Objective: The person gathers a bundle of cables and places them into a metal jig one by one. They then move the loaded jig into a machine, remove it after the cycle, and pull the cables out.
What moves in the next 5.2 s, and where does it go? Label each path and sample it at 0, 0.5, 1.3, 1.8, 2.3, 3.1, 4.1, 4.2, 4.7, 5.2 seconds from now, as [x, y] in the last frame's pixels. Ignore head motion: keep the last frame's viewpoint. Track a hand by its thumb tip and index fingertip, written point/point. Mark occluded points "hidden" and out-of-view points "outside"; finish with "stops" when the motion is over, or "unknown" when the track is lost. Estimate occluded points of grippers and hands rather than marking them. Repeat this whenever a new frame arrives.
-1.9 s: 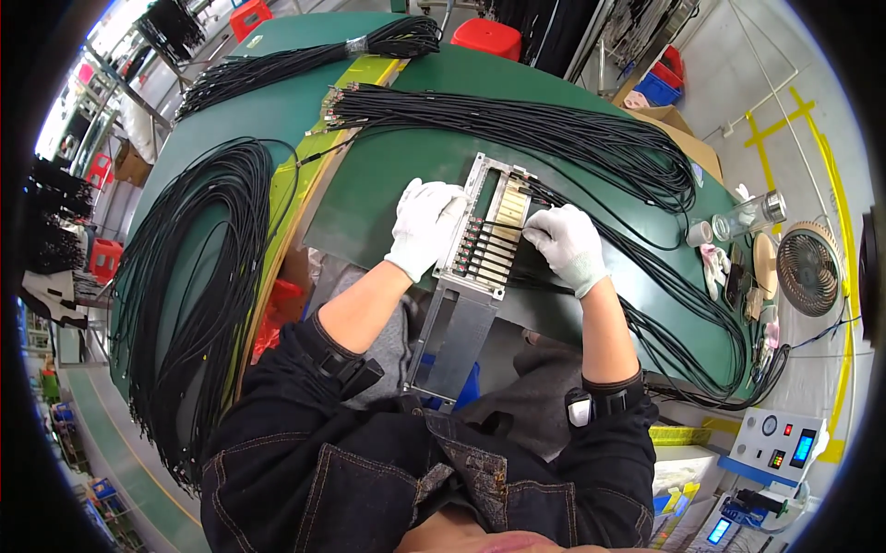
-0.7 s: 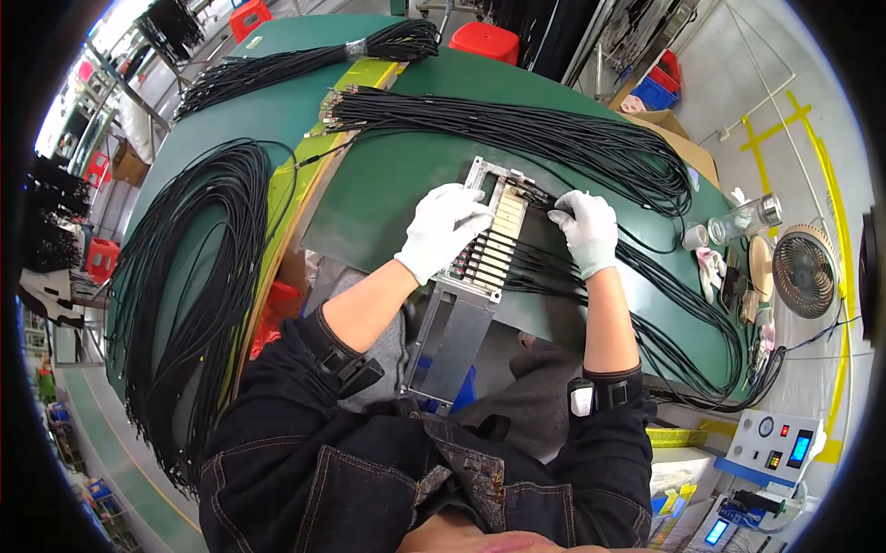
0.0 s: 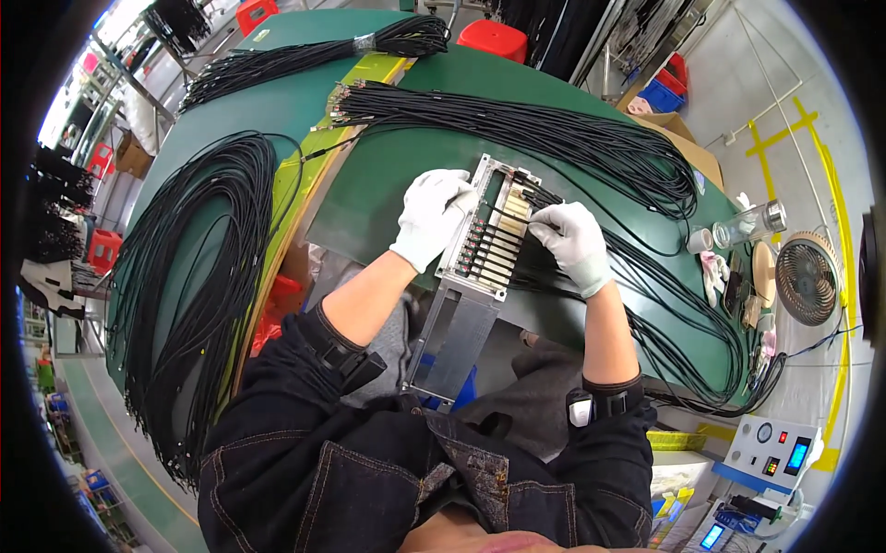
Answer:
left hand: [472, 198]/[470, 190] [470, 201]/[472, 193] [496, 212]/[490, 203] [479, 197]/[471, 194] [472, 194]/[470, 187] [500, 232]/[507, 217] [501, 206]/[495, 199] [499, 206]/[494, 199] [473, 183]/[470, 181] [504, 219]/[508, 202]
right hand: [534, 233]/[536, 223] [537, 231]/[541, 227] [531, 222]/[539, 214] [533, 227]/[538, 223] [539, 224]/[541, 219] [568, 200]/[572, 196] [516, 225]/[522, 214] [518, 225]/[525, 215] [533, 217]/[538, 215] [529, 217]/[534, 213]

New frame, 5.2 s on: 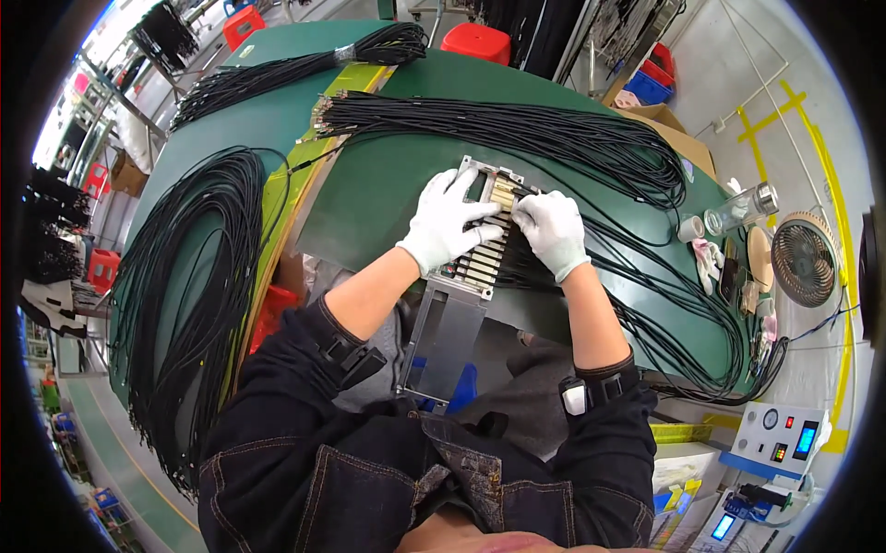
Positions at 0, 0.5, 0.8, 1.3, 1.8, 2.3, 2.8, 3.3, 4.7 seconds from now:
left hand: [489, 220]/[492, 203] [494, 229]/[497, 212] [472, 186]/[467, 172] [475, 192]/[468, 188] [455, 179]/[453, 175] [465, 186]/[468, 181] [497, 223]/[500, 203] [493, 218]/[498, 200] [462, 179]/[461, 174]
right hand: [514, 216]/[519, 212] [557, 205]/[562, 200] [552, 200]/[560, 198] [517, 211]/[523, 207] [533, 210]/[535, 207] [532, 206]/[535, 203] [529, 212]/[536, 207] [530, 202]/[535, 197] [527, 201]/[532, 200]

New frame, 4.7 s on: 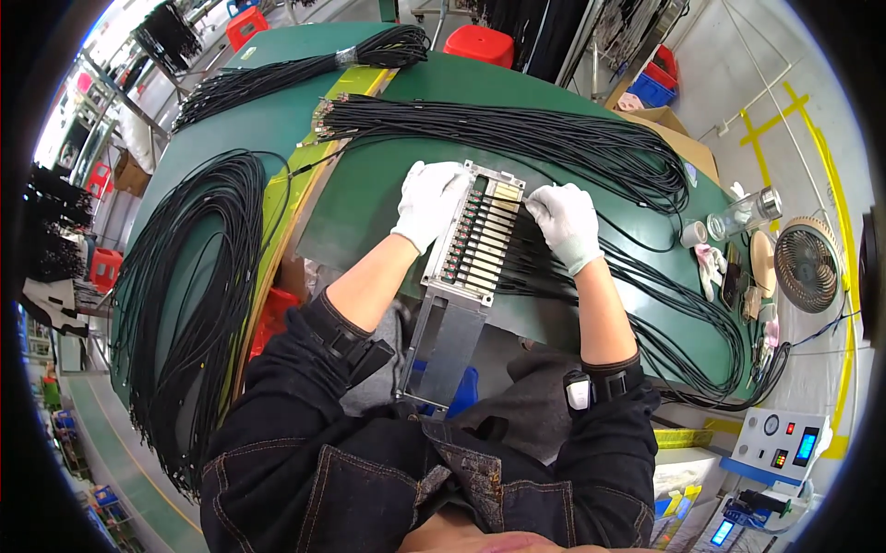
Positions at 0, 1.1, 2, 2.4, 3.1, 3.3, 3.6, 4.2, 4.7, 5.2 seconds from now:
bundle of black cables: [651, 299] [653, 298] [650, 299] [649, 299] [649, 298] [654, 299] [653, 298] [650, 299] [649, 297] [658, 320]
left hand: [464, 183]/[463, 177] [495, 216]/[500, 199] [489, 188]/[481, 185] [466, 172]/[460, 165] [496, 201]/[500, 184] [502, 214]/[504, 194] [500, 212]/[503, 194] [466, 168]/[462, 164] [477, 176]/[478, 166] [501, 209]/[508, 183]
right hand: [529, 205]/[535, 204] [548, 193]/[553, 188] [518, 209]/[524, 198] [529, 203]/[532, 197] [528, 202]/[531, 197] [554, 188]/[558, 183] [540, 194]/[545, 191] [534, 195]/[538, 194] [529, 194]/[534, 195] [600, 191]/[604, 185]

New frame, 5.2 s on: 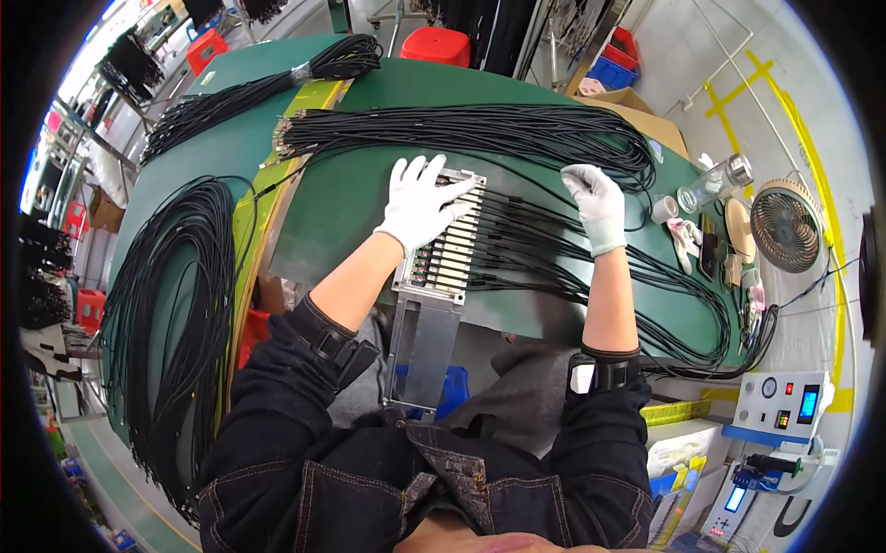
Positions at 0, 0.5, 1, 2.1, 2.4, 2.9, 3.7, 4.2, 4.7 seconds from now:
metal cable jig with hinged lid: [443, 246] [438, 247] [456, 219] [439, 231] [439, 231] [439, 231] [461, 208] [499, 310] hidden
metal cable jig with hinged lid: hidden hidden hidden [652, 502] [663, 498] [645, 382] [485, 274] [505, 310] [502, 230]
bundle of black cables: [637, 281] [637, 281] [637, 281] [637, 281] [637, 281] [637, 281] [637, 281] [694, 369] [675, 475]
bundle of black cables: hidden hidden hidden [573, 496] [587, 493] [591, 455] [512, 360] [507, 376] [531, 346]
left hand: [466, 207]/[471, 180] [420, 164]/[429, 152] [387, 188]/[396, 175] [362, 192]/[379, 180] [370, 200]/[385, 188] [519, 375]/[542, 327] [458, 300]/[465, 282] [454, 323]/[467, 300] [464, 232]/[469, 224]
right hand: [563, 178]/[566, 171] [441, 359]/[416, 352] [482, 235]/[487, 214] [646, 529]/[640, 536] [668, 531]/[667, 537] [713, 395]/[713, 383] [457, 174]/[480, 166] [601, 252]/[619, 246] [783, 514]/[795, 485]

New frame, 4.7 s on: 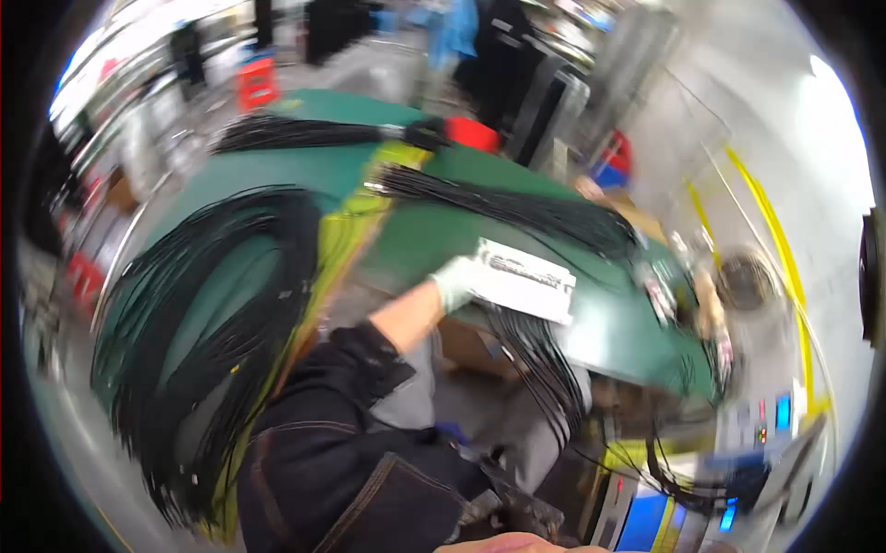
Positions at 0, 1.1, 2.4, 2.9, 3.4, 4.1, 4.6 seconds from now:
metal cable jig with hinged lid: hidden [658, 528] [680, 522] [680, 522] hidden hidden hidden
metal cable jig with hinged lid: [523, 281] [474, 265] [476, 259] [500, 275] [509, 285] [527, 283] [465, 283]
bundle of black cables: [671, 477] [568, 507] [594, 496] [594, 496] hidden hidden hidden
bundle of black cables: [543, 371] [525, 377] [529, 378] [535, 354] [521, 349] [516, 339] [527, 357]
left hand: [496, 280]/[498, 276] [453, 257]/[458, 251] [456, 252]/[461, 243] [479, 266]/[482, 259] [476, 305]/[462, 264] [487, 308]/[473, 260] [374, 242]/[363, 225]
right hand: [786, 474]/[788, 454] outside outside outside [590, 323]/[585, 324] [578, 273]/[576, 282] [560, 375]/[562, 378]

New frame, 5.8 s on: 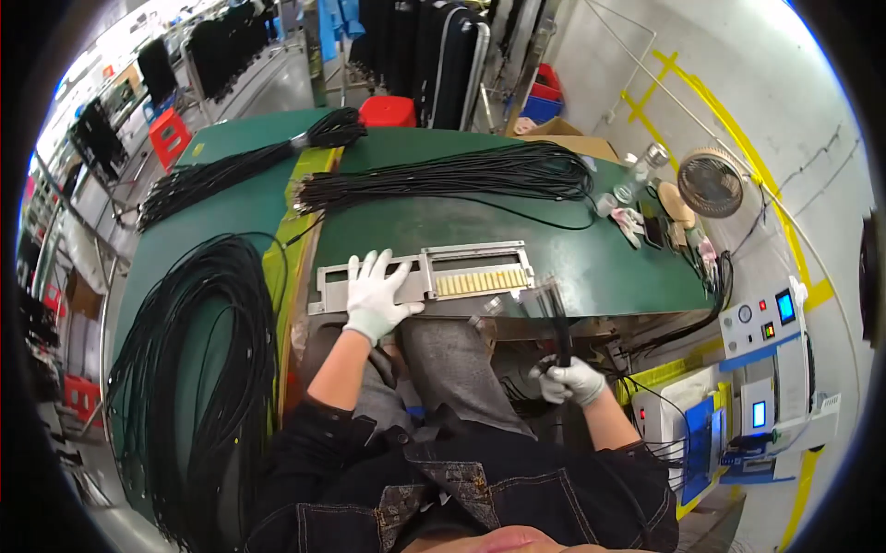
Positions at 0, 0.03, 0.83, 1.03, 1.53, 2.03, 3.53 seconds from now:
bundle of black cables: [561, 346] [577, 344] [519, 301] [480, 291] [458, 180] [444, 184] [444, 184]
left hand: [430, 309]/[417, 261] [432, 311]/[418, 261] [505, 174]/[544, 198] [379, 158]/[412, 167] [313, 178]/[324, 182] [370, 228]/[360, 211] [246, 341]/[231, 340]
right hand: [551, 371]/[533, 377] [567, 364]/[548, 369] [544, 363]/[547, 351] [588, 367]/[588, 352] [581, 176]/[580, 148] [537, 225]/[538, 213] [497, 224]/[493, 214]

